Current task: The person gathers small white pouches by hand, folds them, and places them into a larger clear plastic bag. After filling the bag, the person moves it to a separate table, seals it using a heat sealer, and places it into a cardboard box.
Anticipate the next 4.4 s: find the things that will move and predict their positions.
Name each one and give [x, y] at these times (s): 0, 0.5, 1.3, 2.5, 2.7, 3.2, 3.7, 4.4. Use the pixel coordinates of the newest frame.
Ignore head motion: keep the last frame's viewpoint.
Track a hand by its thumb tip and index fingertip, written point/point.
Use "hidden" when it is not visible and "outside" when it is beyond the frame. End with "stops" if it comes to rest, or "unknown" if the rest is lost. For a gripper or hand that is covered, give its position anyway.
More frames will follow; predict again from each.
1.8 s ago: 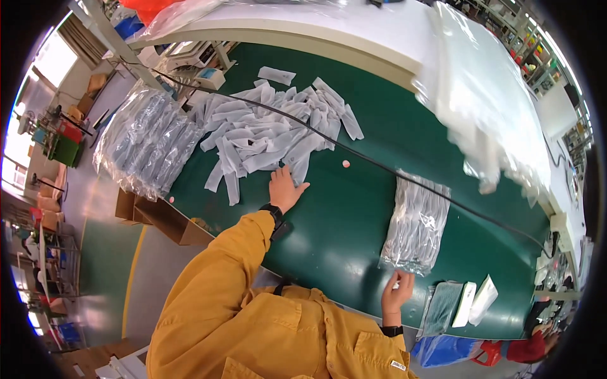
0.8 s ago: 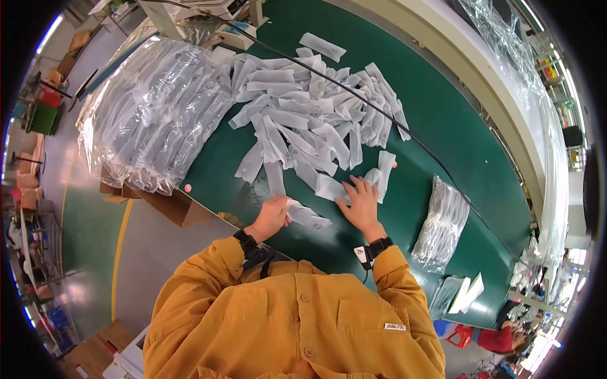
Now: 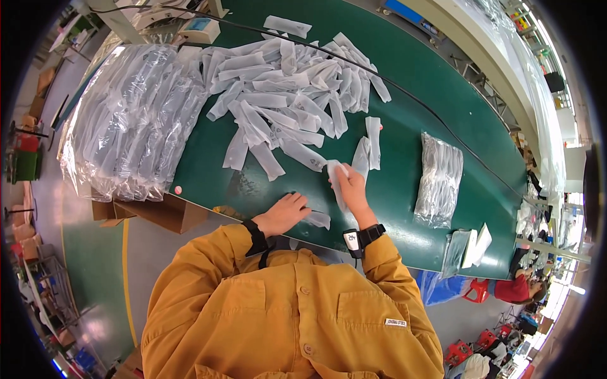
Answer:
bunch of small white pouches: [313, 218] [310, 205] [331, 224] [323, 211] [334, 213] [337, 210] [341, 207] [428, 242]
left hand: [302, 217]/[303, 212] [308, 212]/[312, 207] [317, 225]/[329, 217] [307, 223]/[319, 206] [314, 224]/[329, 209] [323, 220]/[342, 199] [324, 219]/[348, 201] [420, 228]/[433, 217]
right hand: [332, 173]/[330, 171] [320, 207]/[319, 191] [346, 176]/[342, 172] [342, 188]/[343, 178] [367, 153]/[375, 147] [345, 209]/[347, 190] [339, 226]/[355, 199] [415, 257]/[437, 250]

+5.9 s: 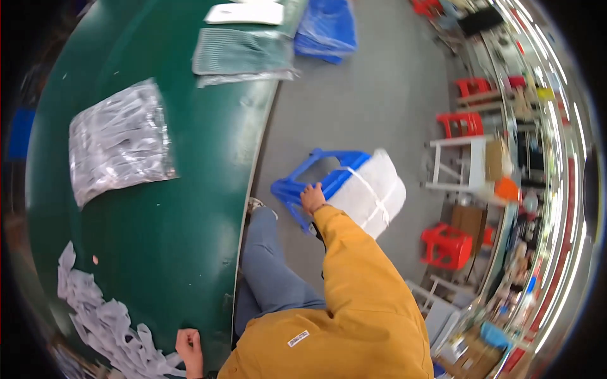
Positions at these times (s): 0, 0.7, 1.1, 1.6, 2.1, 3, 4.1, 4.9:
bunch of small white pouches: hidden hidden hidden hidden outside [206, 354] [213, 323] [204, 339]
blue plastic stool with white cushion: [341, 191] [317, 191] [300, 177] stops
left hand: [196, 335]/[195, 337] [212, 336]/[203, 335] [186, 369]/[182, 375] [182, 359]/[168, 354] outside/[191, 369] [216, 357]/[206, 356] [226, 326]/[220, 325] [221, 338]/[198, 339]
right hand: [304, 204]/[307, 194] [260, 234]/[254, 230] [187, 297]/[177, 291] [144, 355]/[142, 355] [171, 373]/[164, 369] [130, 357]/[134, 353] [202, 324]/[189, 319] [157, 324]/[150, 327]

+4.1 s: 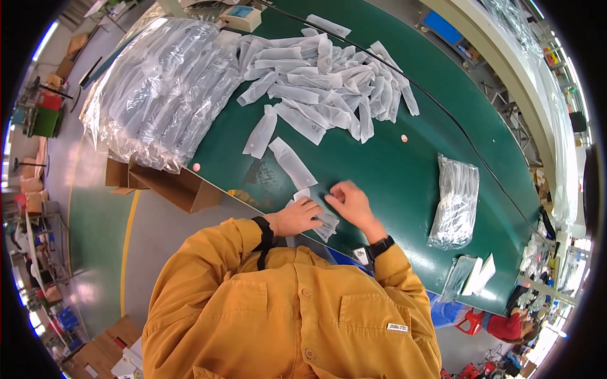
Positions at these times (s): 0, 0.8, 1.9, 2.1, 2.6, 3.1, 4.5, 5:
bunch of small white pouches: [318, 216] [301, 195] [297, 186] [296, 185] [299, 175] [295, 174] [397, 240] [439, 255]
left hand: [310, 225]/[315, 222] [293, 210]/[306, 191] [284, 202]/[294, 176] [283, 204]/[298, 178] [293, 193]/[306, 162] [289, 174]/[291, 161] [399, 224]/[405, 217] [431, 238]/[435, 234]
right hand: [324, 208]/[330, 195] [319, 144]/[320, 135] [310, 176]/[312, 166] [300, 199]/[306, 172] [293, 202]/[313, 159] [294, 202]/[310, 158] [381, 257]/[403, 249] [429, 270]/[435, 262]

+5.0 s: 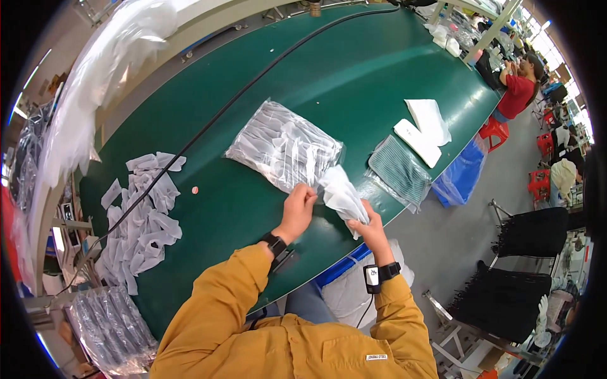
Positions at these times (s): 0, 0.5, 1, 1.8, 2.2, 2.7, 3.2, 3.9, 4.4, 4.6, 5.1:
clear plastic bag filled with white pouches: [285, 148] [279, 148] [274, 156] [267, 163] [276, 160] [278, 159] [274, 164] [277, 157] [223, 231] [192, 317] outside
bunch of small white pouches: [343, 197] [297, 176] [270, 164] hidden hidden hidden hidden hidden hidden hidden hidden
left hand: [316, 198]/[312, 192] [295, 196]/[293, 194] [290, 222]/[288, 219] [287, 221]/[286, 218] [287, 221]/[276, 212] [291, 208]/[263, 196] [266, 217]/[248, 200] [265, 209]/[267, 187] [181, 262]/[186, 259] [175, 347]/[178, 345] outside
right hand: [349, 222]/[352, 203] [299, 196]/[305, 173] [268, 194]/[280, 165] [255, 165]/[248, 136] [277, 182]/[267, 152] [337, 174]/[334, 166] [334, 182]/[331, 174] [340, 176]/[335, 165] [269, 179]/[251, 182] [196, 275]/[192, 287] outside

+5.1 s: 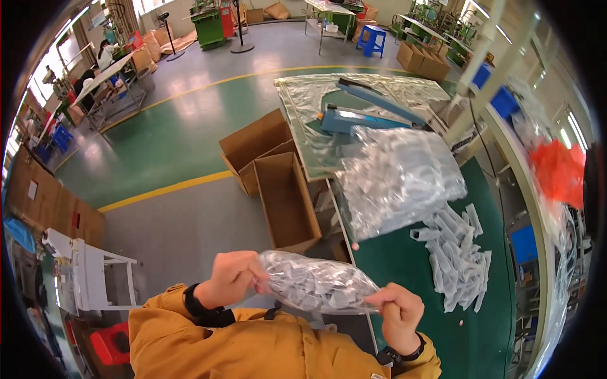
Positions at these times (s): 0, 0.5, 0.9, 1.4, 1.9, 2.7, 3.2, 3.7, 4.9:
clear plastic bag filled with white pouches: [315, 282] [229, 155] [288, 63] [331, 96] [328, 99] hidden hidden hidden hidden
left hand: [250, 268]/[262, 281] [177, 129]/[182, 135] [256, 35]/[261, 38] [297, 87]/[299, 90] [278, 103]/[279, 104] [322, 257]/[326, 260] [364, 283]/[367, 284] [385, 290]/[390, 291] unknown
right hand: [390, 300]/[372, 300] [280, 127]/[264, 125] [326, 58]/[319, 54] [331, 114]/[328, 114] [285, 133]/[287, 133] unknown

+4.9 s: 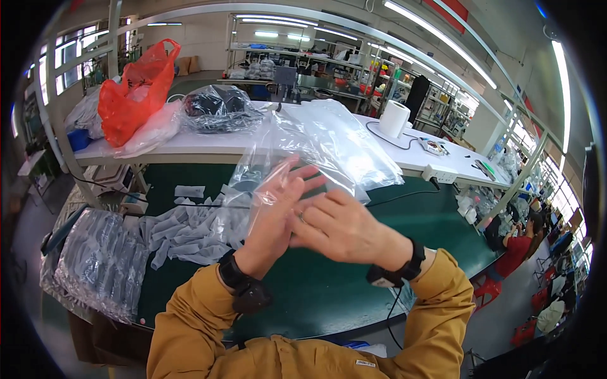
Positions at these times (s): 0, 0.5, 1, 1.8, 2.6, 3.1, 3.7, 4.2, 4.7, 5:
empty clear plastic bag: [289, 166] [251, 255] [233, 298] [272, 285] [293, 286] [314, 283] [310, 270] [325, 276] [323, 264] [323, 264]
left hand: [297, 182]/[298, 155] [212, 288]/[212, 249] [200, 307]/[204, 288] [285, 289]/[285, 292] [274, 264]/[269, 267] [301, 268]/[299, 269] [324, 273]/[329, 273] [323, 293]/[327, 277] [237, 312]/[237, 307] [209, 304]/[204, 295]
right hand: [306, 226]/[304, 212] [320, 216]/[296, 225] [283, 281]/[288, 287] [299, 283]/[299, 292] [311, 284]/[315, 285] [331, 270]/[335, 274] [312, 294]/[309, 284] [325, 313]/[323, 300] [228, 260]/[222, 249] [220, 243]/[218, 240]

